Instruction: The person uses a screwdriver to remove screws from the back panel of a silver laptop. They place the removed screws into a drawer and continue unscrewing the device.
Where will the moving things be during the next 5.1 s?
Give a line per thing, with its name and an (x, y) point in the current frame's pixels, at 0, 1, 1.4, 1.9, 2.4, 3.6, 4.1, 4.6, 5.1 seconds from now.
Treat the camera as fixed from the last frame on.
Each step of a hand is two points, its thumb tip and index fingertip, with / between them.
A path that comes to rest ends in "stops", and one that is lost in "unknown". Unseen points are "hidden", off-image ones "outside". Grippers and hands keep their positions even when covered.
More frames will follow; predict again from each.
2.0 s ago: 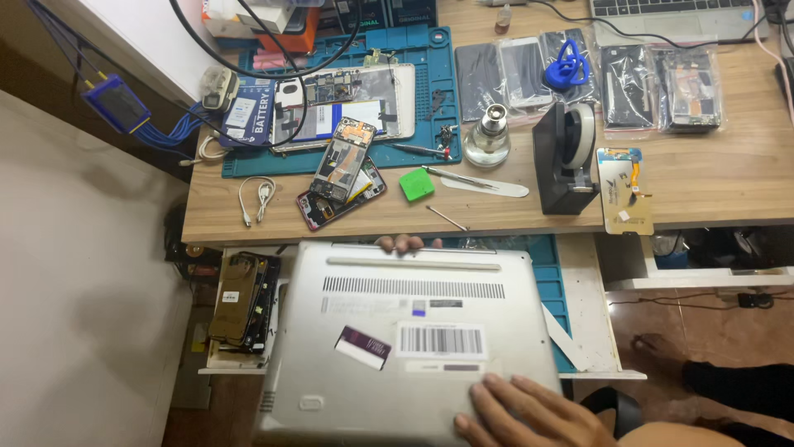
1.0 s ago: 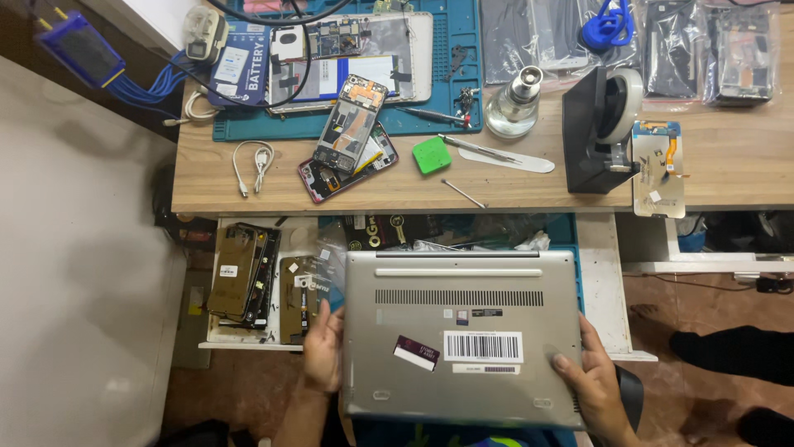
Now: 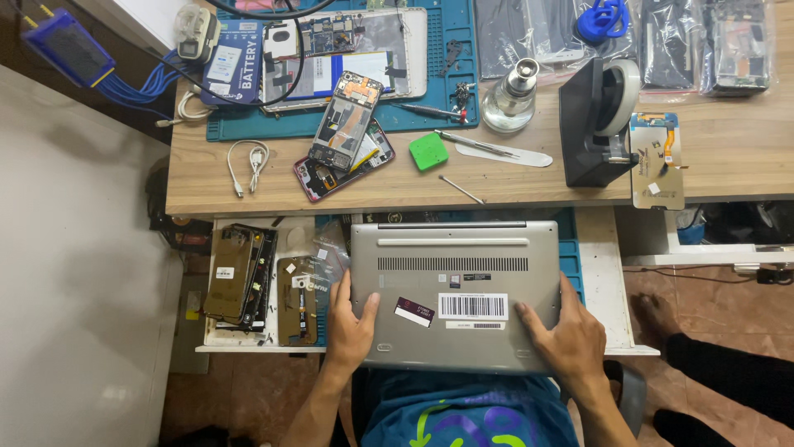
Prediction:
silver laptop: (455, 298) (394, 323) (394, 331) (395, 335) (408, 329) (456, 295) stops
black electric rotary tool: (524, 264) (524, 264) (507, 260) (614, 263) (753, 151) (719, 149) (719, 149) (719, 149) hidden
left hand: (374, 295)/(347, 269) (315, 324)/(304, 298) (304, 343)/(291, 320) (308, 344)/(300, 321) (326, 334)/(319, 310) (386, 291)/(368, 270) (393, 298)/(350, 262) (400, 305)/(352, 260) (329, 336)/(327, 344)
right hand: (522, 305)/(563, 271) (484, 317)/(499, 272) (508, 276)/(510, 240) (626, 292)/(635, 250) (749, 170)/(773, 141) (534, 297)/(562, 262) (529, 286)/(557, 256) (525, 284)/(558, 257) (508, 291)/(486, 267)

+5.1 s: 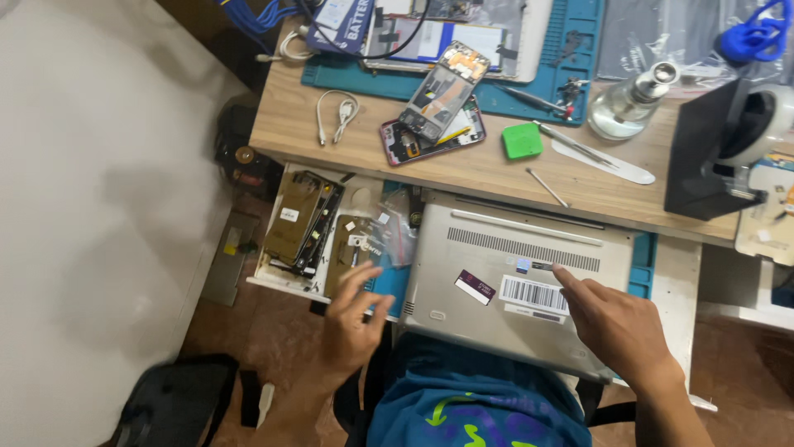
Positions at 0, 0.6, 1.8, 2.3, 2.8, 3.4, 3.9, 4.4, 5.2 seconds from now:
stack of phone screens: (304, 222) (303, 219) (306, 214) (308, 219) (284, 228) (312, 101) stops
left hand: (390, 296)/(385, 304) (317, 262)/(264, 219) (313, 269)/(266, 210) (314, 271)/(288, 215) (281, 284)/(253, 222) (323, 147)/(285, 95) (290, 168)/(238, 132) (297, 274)/(299, 268) (312, 266)/(309, 264)
right hand: (574, 299)/(558, 269) (539, 306)/(534, 274) (537, 308)/(536, 274) (538, 308)/(535, 276) (539, 307)/(536, 276) (540, 306)/(539, 278) (541, 306)/(540, 280) (539, 309)/(537, 280) (553, 310)/(548, 284)

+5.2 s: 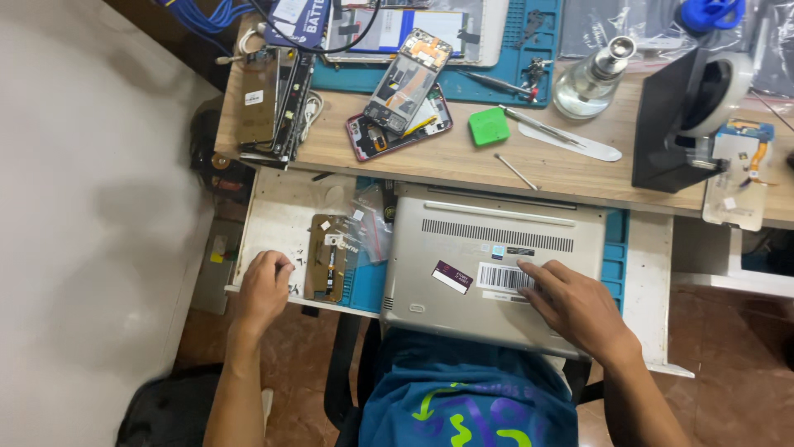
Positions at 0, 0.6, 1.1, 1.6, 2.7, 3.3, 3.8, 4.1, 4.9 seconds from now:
small precision screwdriver: (499, 84) (499, 84) (476, 132) (446, 196) (437, 270) (432, 246) (430, 244) (412, 248) (426, 244)
left hand: (290, 268)/(287, 266) (297, 264)/(288, 250) (316, 253)/(322, 244) (391, 258)/(381, 225) (406, 278)/(396, 241) (399, 263)/(387, 235) (384, 276)/(392, 234) (379, 269)/(386, 235) (399, 267)/(397, 257)
right hand: (528, 293)/(522, 267) (517, 145)/(512, 125) (502, 80)/(497, 79) (449, 204)/(430, 201) (439, 271)/(432, 272) (428, 245)/(430, 231) (426, 250)/(418, 236) (407, 254)/(400, 244) (419, 249)/(410, 239)

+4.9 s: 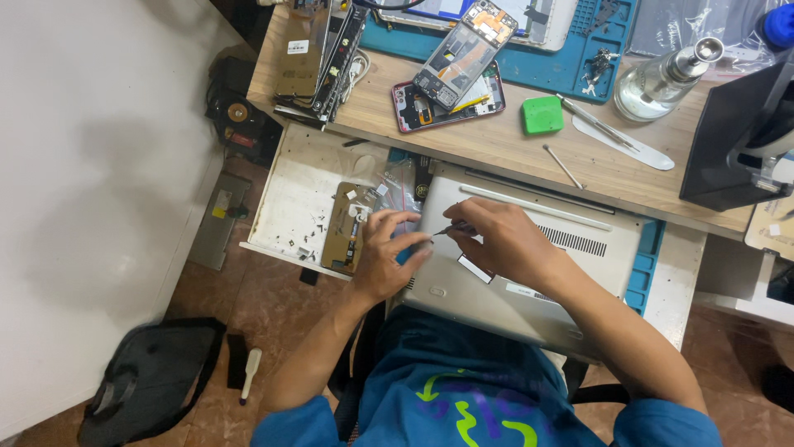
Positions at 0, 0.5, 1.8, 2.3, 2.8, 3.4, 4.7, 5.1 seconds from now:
small precision screwdriver: (462, 228) (471, 228) (469, 233) (461, 236) (459, 237) (440, 236) hidden hidden
left hand: (429, 248)/(428, 238) (439, 241)/(434, 242) (422, 242)/(416, 216) (420, 243)/(411, 215) (428, 249)/(419, 221) (425, 245)/(418, 214) (402, 252)/(413, 225) (402, 251)/(417, 231)
right hand: (456, 233)/(450, 221) (467, 235)/(461, 220) (469, 237)/(470, 228) (461, 241)/(463, 235) (457, 241)/(453, 237) (444, 235)/(444, 232) (426, 233)/(423, 236) (422, 236)/(421, 237)

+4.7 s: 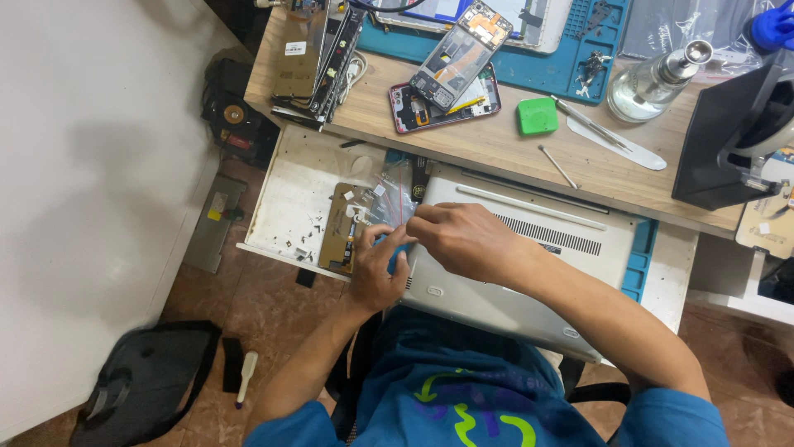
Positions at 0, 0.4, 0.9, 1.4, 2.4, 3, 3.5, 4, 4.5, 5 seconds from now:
left hand: (399, 253)/(410, 225) (400, 251)/(414, 231) (400, 250)/(411, 233) (401, 252)/(410, 249) (337, 233)/(343, 215) (297, 233)/(301, 229) (309, 235)/(308, 233) (307, 229)/(308, 227) (304, 227)/(303, 217) (335, 230)/(337, 220)

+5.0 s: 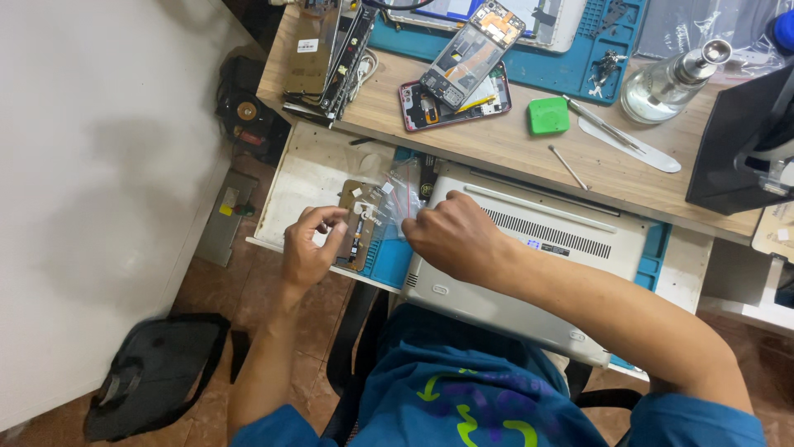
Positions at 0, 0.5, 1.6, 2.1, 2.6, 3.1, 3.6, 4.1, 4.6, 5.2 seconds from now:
small precision screwdriver: hidden (444, 227) (556, 256) (508, 195) (483, 173) (482, 173) (484, 171) (479, 166) (470, 162) (464, 163)
left hand: (343, 226)/(345, 216) (406, 223)/(400, 197) (497, 249)/(497, 211) (456, 202)/(460, 165) (447, 178)/(442, 149) (439, 172)/(441, 152) (442, 175)/(442, 155) (435, 174)/(431, 156) (435, 178)/(439, 161) (436, 179)/(441, 167)
right hand: (433, 233)/(428, 239) (450, 227)/(451, 229) (561, 264)/(563, 259) (509, 201)/(508, 190) (483, 177)/(480, 168) (484, 176)/(480, 167) (485, 175)/(482, 166) (482, 172)/(479, 163) (476, 168)/(475, 159) (470, 167)/(471, 160)

